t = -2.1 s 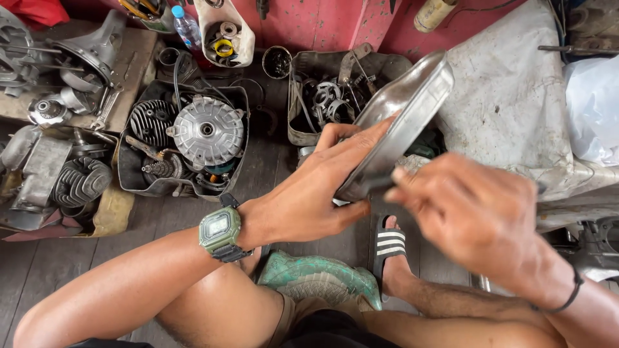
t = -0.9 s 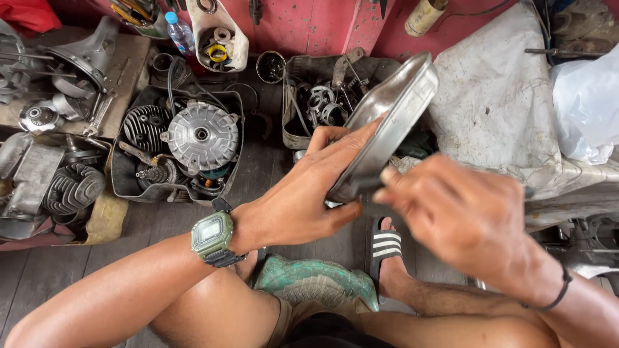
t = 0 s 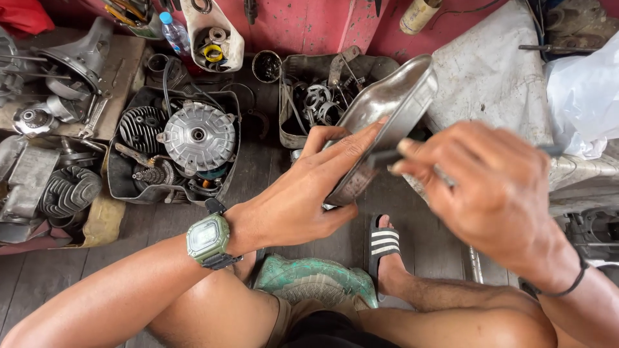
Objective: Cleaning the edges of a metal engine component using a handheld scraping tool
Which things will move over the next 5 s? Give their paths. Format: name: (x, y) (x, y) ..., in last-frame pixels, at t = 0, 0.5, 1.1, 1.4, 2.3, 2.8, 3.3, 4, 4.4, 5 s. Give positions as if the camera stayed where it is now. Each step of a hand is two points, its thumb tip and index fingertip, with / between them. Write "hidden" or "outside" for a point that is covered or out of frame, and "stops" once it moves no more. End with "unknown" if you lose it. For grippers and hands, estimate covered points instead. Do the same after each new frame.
shiny metal engine cover: (385, 126) (382, 133) (376, 134) (373, 129) (372, 129) (369, 128) (372, 129) (374, 134) (372, 130) (372, 127)
black-handled wire brush: (430, 157) (409, 186) (407, 182) (416, 164) (431, 137) (407, 166) (437, 136) (440, 142) (430, 149) (413, 170)
left hand: (347, 202)/(382, 124) (354, 201)/(379, 131) (353, 202)/(375, 127) (344, 202)/(369, 123) (343, 201)/(369, 125) (343, 198)/(366, 129) (340, 201)/(370, 125) (344, 204)/(373, 130) (338, 203)/(370, 128) (339, 202)/(364, 124)
right hand: (387, 163)/(411, 155) (361, 200)/(363, 191) (364, 191)/(366, 182) (367, 178)/(372, 169) (380, 150)/(390, 148) (359, 186)/(361, 171) (384, 152)/(395, 137) (394, 147)/(403, 139) (382, 153)/(399, 148) (367, 175)/(387, 171)

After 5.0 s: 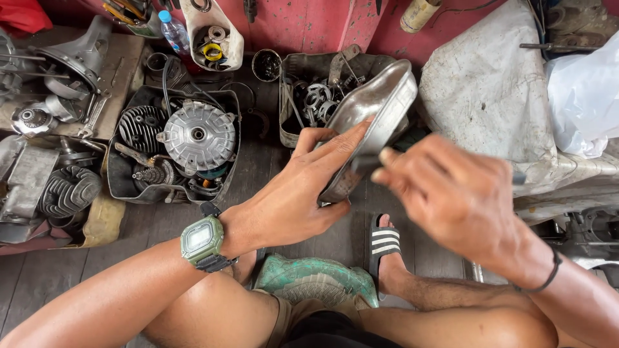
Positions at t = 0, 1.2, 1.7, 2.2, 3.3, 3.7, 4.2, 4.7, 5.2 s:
shiny metal engine cover: (373, 127) (317, 122) (310, 124) (314, 125) (316, 126) (317, 124) (329, 102) (345, 106) (360, 111)
black-handled wire brush: (416, 169) hidden hidden hidden hidden hidden (401, 48) (401, 81) (380, 144)
left hand: (340, 201)/(366, 124) (293, 184)/(320, 116) (289, 188)/(314, 119) (290, 193)/(315, 121) (289, 193)/(315, 123) (293, 189)/(317, 121) (315, 173)/(332, 96) (331, 179)/(347, 98) (344, 188)/(359, 111)

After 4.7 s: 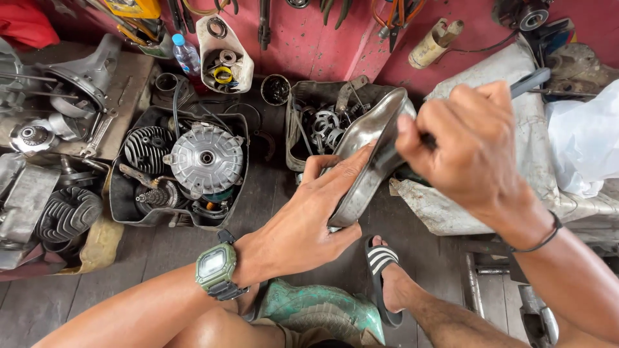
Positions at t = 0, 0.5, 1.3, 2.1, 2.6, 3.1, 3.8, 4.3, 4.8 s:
shiny metal engine cover: (371, 155) (386, 161) (386, 162) (395, 165) (388, 169) (396, 172) (396, 173) (393, 174) (399, 174)
black-handled wire brush: (430, 138) (410, 199) (398, 205) (422, 197) (451, 161) (416, 207) (419, 202) (455, 166) (425, 206)
left hand: (354, 225)/(374, 149) (367, 234)/(387, 163) (363, 236)/(388, 164) (375, 238)/(394, 165) (371, 239)/(391, 166) (379, 244)/(400, 175) (387, 248)/(401, 175) (387, 248)/(402, 173) (381, 249)/(403, 180)
right hand: (397, 122)/(426, 149) (378, 181)/(415, 201) (373, 185)/(407, 206) (398, 169)/(429, 198) (417, 142)/(445, 173) (390, 180)/(420, 206) (399, 173)/(426, 201) (424, 146)/(453, 178) (401, 180)/(436, 208)

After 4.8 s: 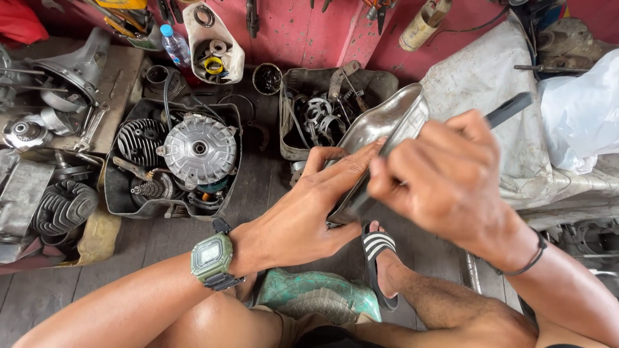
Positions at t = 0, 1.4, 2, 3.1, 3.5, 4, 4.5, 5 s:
black-handled wire brush: (404, 176) (408, 176) (435, 144) (424, 157) (405, 185) (408, 178) (432, 149) (399, 203)
right hand: (380, 151)/(416, 179) (379, 152)/(413, 180) (399, 129)/(431, 158) (395, 135)/(424, 168) (373, 164)/(409, 191) (382, 155)/(417, 181) (394, 137)/(427, 162) (359, 185)/(395, 207)

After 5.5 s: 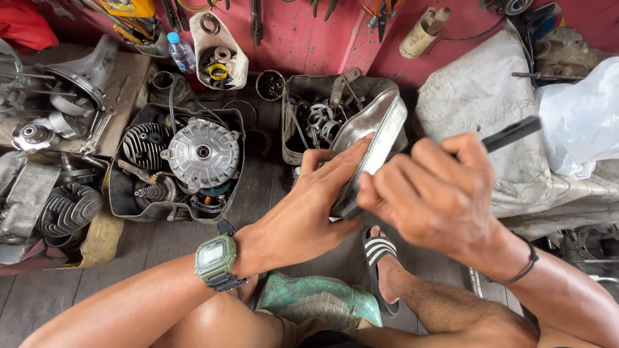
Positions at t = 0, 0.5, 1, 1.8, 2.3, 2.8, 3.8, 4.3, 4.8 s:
shiny metal engine cover: (372, 149) (371, 145) (373, 152) (371, 149) (373, 143) (374, 144) (373, 141) (360, 129) (356, 127)
black-handled wire brush: (406, 184) (415, 167) (396, 191) (412, 171) (418, 162) (408, 177) (426, 151) (426, 132) (404, 175)
left hand: (355, 219)/(375, 145) (348, 218)/(374, 139) (358, 216)/(377, 143) (351, 216)/(373, 138) (358, 213)/(373, 135) (360, 216)/(370, 137) (361, 207)/(371, 132) (358, 190)/(358, 121) (355, 190)/(360, 132)
right hand: (359, 172)/(396, 195) (371, 156)/(402, 182) (356, 175)/(390, 196) (372, 154)/(405, 181) (389, 145)/(421, 174) (386, 158)/(415, 182) (406, 126)/(432, 154) (404, 135)/(412, 120) (381, 171)/(391, 159)

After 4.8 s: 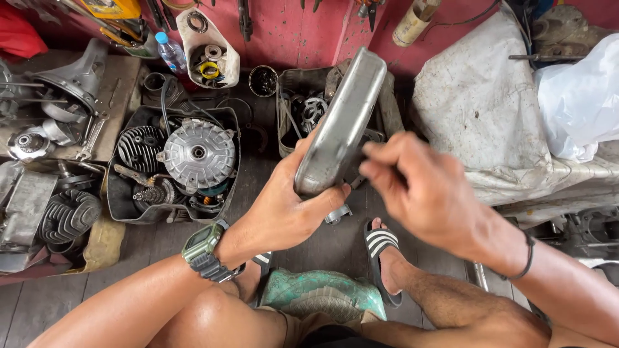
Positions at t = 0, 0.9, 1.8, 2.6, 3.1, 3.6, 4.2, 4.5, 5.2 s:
shiny metal engine cover: (341, 123) (348, 124) (362, 136) (368, 142) (366, 142) (365, 144) (361, 139) stops
black-handled wire brush: (392, 169) (419, 138) (421, 159) (433, 155) (452, 130) (453, 128) (430, 152) (429, 146) (415, 172)
left hand: (343, 188)/(346, 127) (347, 197)/(345, 123) (340, 214)/(360, 133) (340, 216)/(364, 138) (339, 213)/(363, 140) (339, 215)/(365, 141) (339, 216)/(359, 138) stops
right hand: (369, 167)/(378, 154) (385, 154)/(394, 144) (386, 168)/(405, 159) (411, 156)/(422, 145) (416, 135)/(427, 131) (419, 137)/(429, 136) (396, 167)/(414, 164) (394, 168)/(409, 157) (382, 190)/(394, 179)

